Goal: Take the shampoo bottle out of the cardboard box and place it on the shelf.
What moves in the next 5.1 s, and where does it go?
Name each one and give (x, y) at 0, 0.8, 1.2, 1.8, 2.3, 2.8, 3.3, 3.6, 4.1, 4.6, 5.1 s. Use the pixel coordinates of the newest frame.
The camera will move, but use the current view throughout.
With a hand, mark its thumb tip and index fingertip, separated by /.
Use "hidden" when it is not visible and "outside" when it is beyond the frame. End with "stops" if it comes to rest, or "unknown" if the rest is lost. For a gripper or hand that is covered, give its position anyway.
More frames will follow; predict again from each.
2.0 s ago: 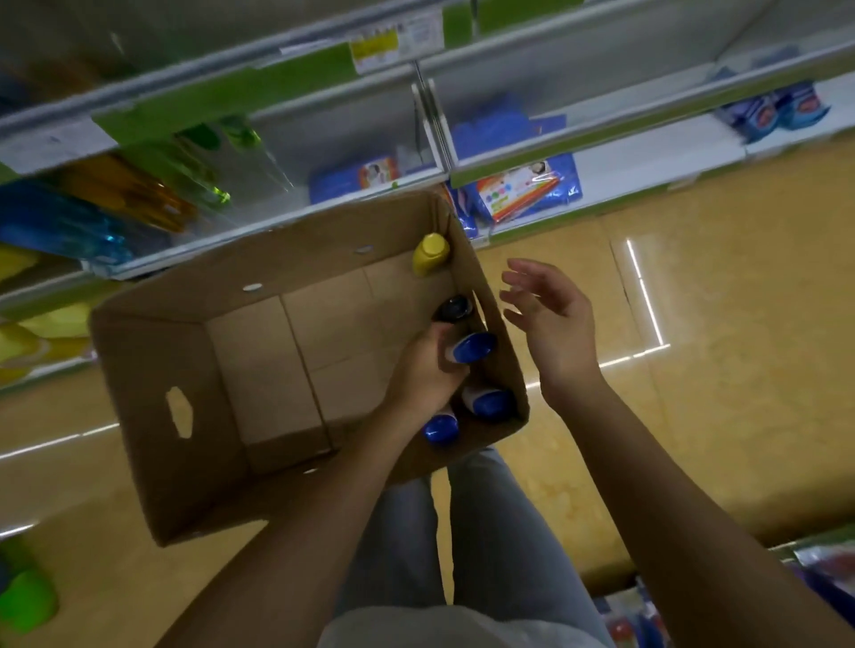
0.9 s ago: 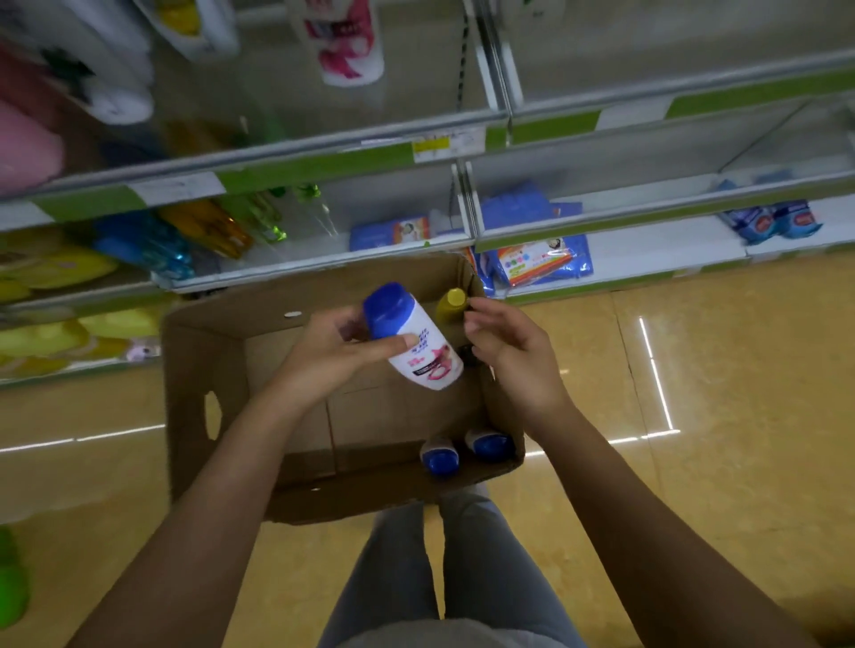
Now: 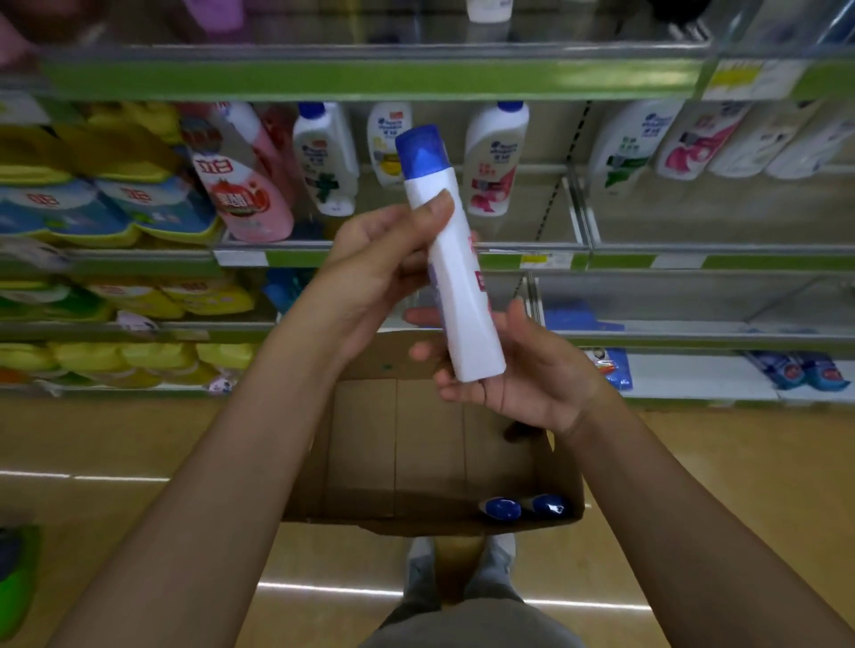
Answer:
white Head & Shoulders bottle with blue cap and pink ring design: (452, 254) (274, 196) (261, 121) (217, 190) outside outside outside outside outside outside outside
left hand: (462, 205)/(462, 225) (277, 131)/(320, 138) (213, 10)/(309, 66) (202, 64)/(264, 110) outside/(51, 27) outside outside outside outside outside outside
right hand: (486, 303)/(405, 312) (331, 331)/(322, 272) (332, 325)/(340, 218) (309, 345)/(296, 269) (82, 203)/(104, 161) outside/(24, 87) (184, 87)/(203, 52) (372, 49)/(388, 10) (478, 22)/outside (477, 21)/outside (478, 11)/outside

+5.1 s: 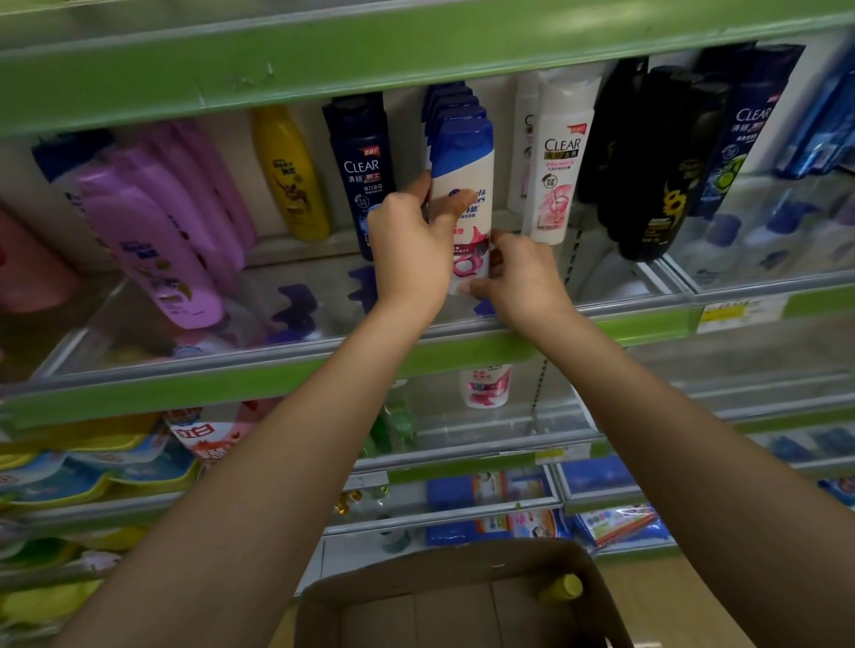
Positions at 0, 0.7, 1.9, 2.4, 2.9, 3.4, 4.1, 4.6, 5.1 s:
yellow Rejoice shampoo bottle: (561, 591) (561, 591) (561, 591) (564, 585) (560, 584) (473, 576) outside outside outside
left hand: (464, 187)/(445, 175) (404, 336)/(401, 322) (539, 622)/(535, 615) (580, 592)/(563, 566) (566, 568)/(561, 560) (458, 521)/(474, 547) outside/(294, 595) outside outside
right hand: (457, 287)/(470, 250) (488, 358)/(497, 310) (620, 622)/(615, 597) (630, 583)/(625, 570) (607, 578)/(604, 563) outside/(478, 615) outside outside outside

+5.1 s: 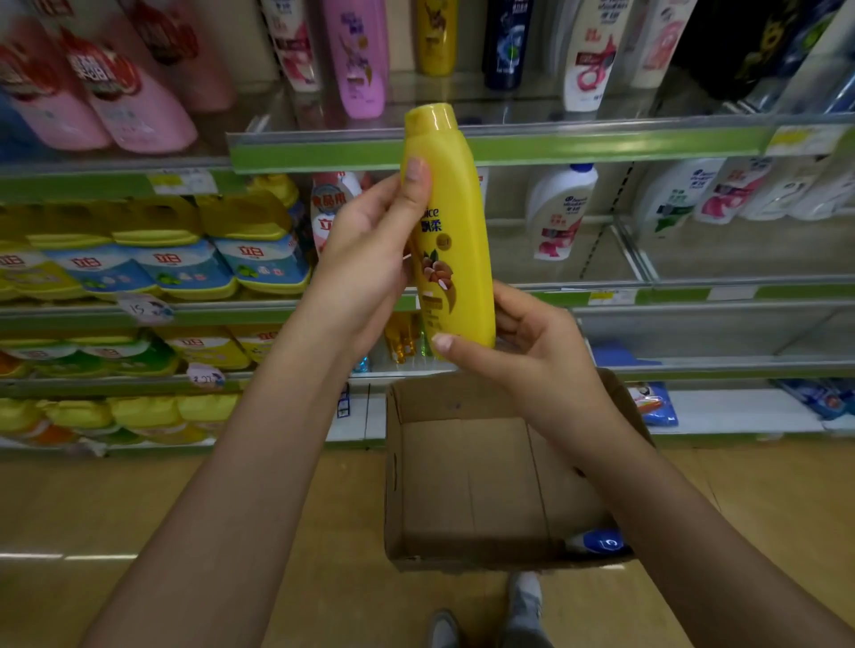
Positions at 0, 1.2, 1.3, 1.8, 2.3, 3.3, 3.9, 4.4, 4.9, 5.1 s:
yellow Rejoice shampoo bottle: (449, 230) (535, 78) (516, 55) (448, 16) (440, 30) (442, 19) (432, 49) stops
left hand: (421, 171)/(457, 184) outside outside outside outside outside (483, 98)/(470, 83) (546, 308)/(536, 295) (597, 441)/(591, 423) (609, 445)/(601, 427)
right hand: (440, 345)/(445, 286) (542, 170)/(528, 128) (524, 146)/(512, 103) (447, 95)/(454, 61) (438, 95)/(446, 65) (433, 85)/(448, 58) (514, 113)/(526, 75) (614, 294)/(612, 269) (645, 400)/(642, 382) (658, 422)/(654, 411)

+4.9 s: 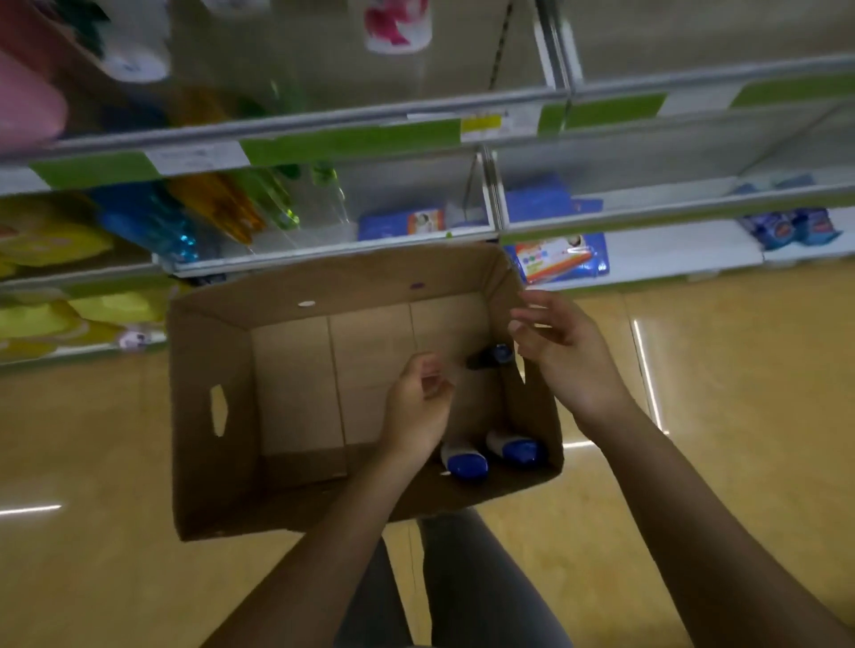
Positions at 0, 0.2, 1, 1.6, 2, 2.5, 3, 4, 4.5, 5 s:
black Rejoice shampoo bottle with sunflowers: (490, 357) (490, 357) (488, 326) (373, 209) (259, 50) outside hidden hidden hidden hidden
left hand: (450, 378)/(448, 350) (480, 367)/(476, 340) (496, 316)/(498, 290) (346, 62)/(365, 110) outside unknown
right hand: (514, 325)/(518, 292) (539, 345)/(538, 325) (539, 336)/(536, 319) (428, 298)/(398, 267) (352, 245)/(269, 210) (169, 238)/(234, 70) unknown

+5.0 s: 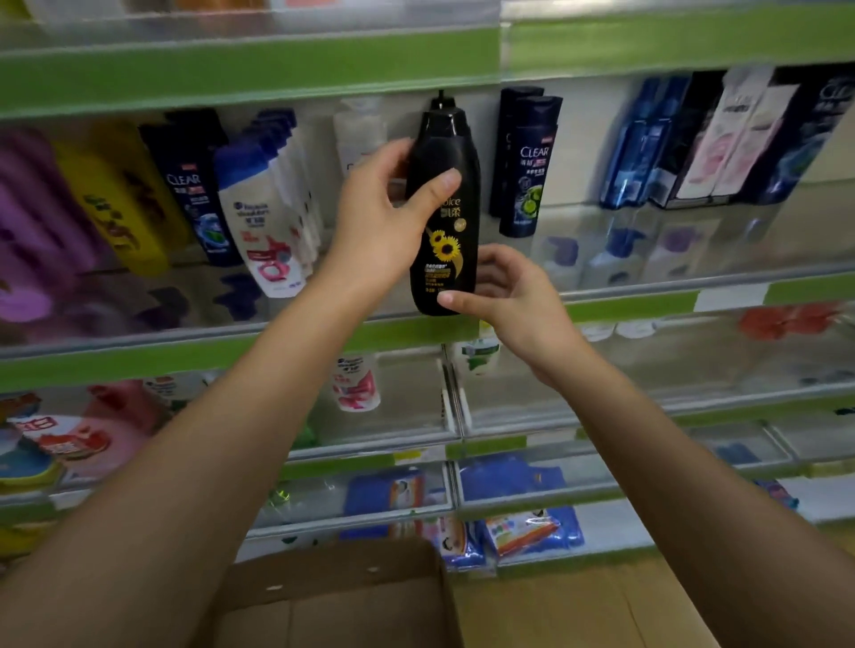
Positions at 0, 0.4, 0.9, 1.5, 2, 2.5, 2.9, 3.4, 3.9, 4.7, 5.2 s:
black Rejoice shampoo bottle with sunflowers: (444, 218) (461, 211) (461, 204) (458, 199) (429, 231) stops
white Head & Shoulders bottle with blue cap and pink petal design: outside outside outside outside outside outside outside outside outside (306, 607) (166, 565)
left hand: (455, 173)/(443, 153) (472, 182)/(453, 154) (470, 182)/(454, 163) (468, 174)/(434, 157) (415, 294)/(395, 271) (284, 531)/(281, 500) outside/(288, 640) outside outside (258, 586)/(276, 584) (43, 573)/(159, 513)
right hand: (441, 299)/(455, 262) (447, 280)/(459, 253) (455, 268)/(474, 236) (453, 265)/(475, 238) (462, 296)/(470, 263) (352, 511)/(363, 472) (354, 647)/(370, 599) outside outside outside outside

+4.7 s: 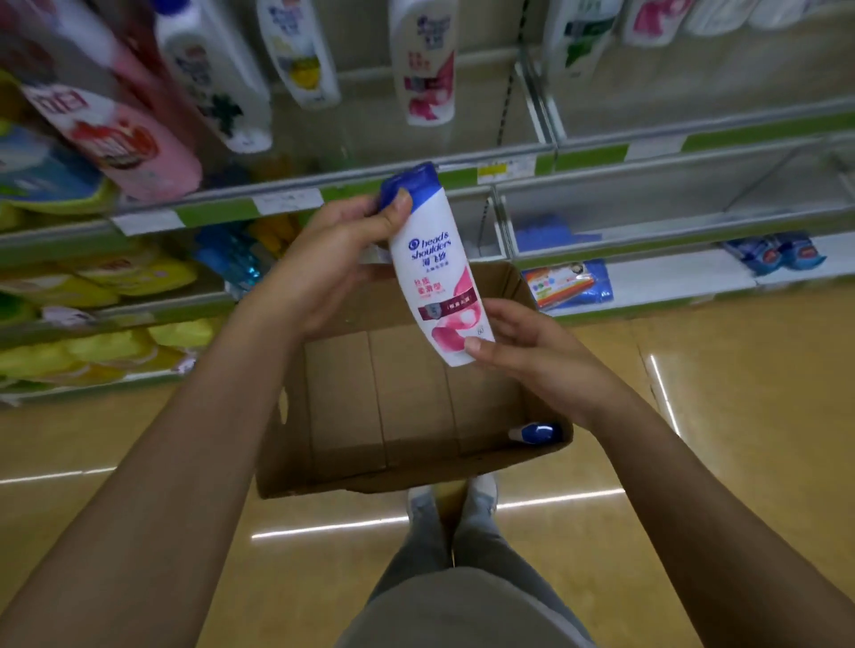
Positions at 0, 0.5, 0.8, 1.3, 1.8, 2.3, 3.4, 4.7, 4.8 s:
white Head & Shoulders bottle with blue cap and pink petal design: (437, 266) (253, 14) hidden hidden hidden hidden outside outside outside
left hand: (417, 203)/(432, 210) outside outside unknown
right hand: (466, 347)/(458, 309) (405, 250)/(334, 242) (355, 227)/(270, 190) (285, 162)/(259, 47) (257, 45)/outside outside outside outside outside

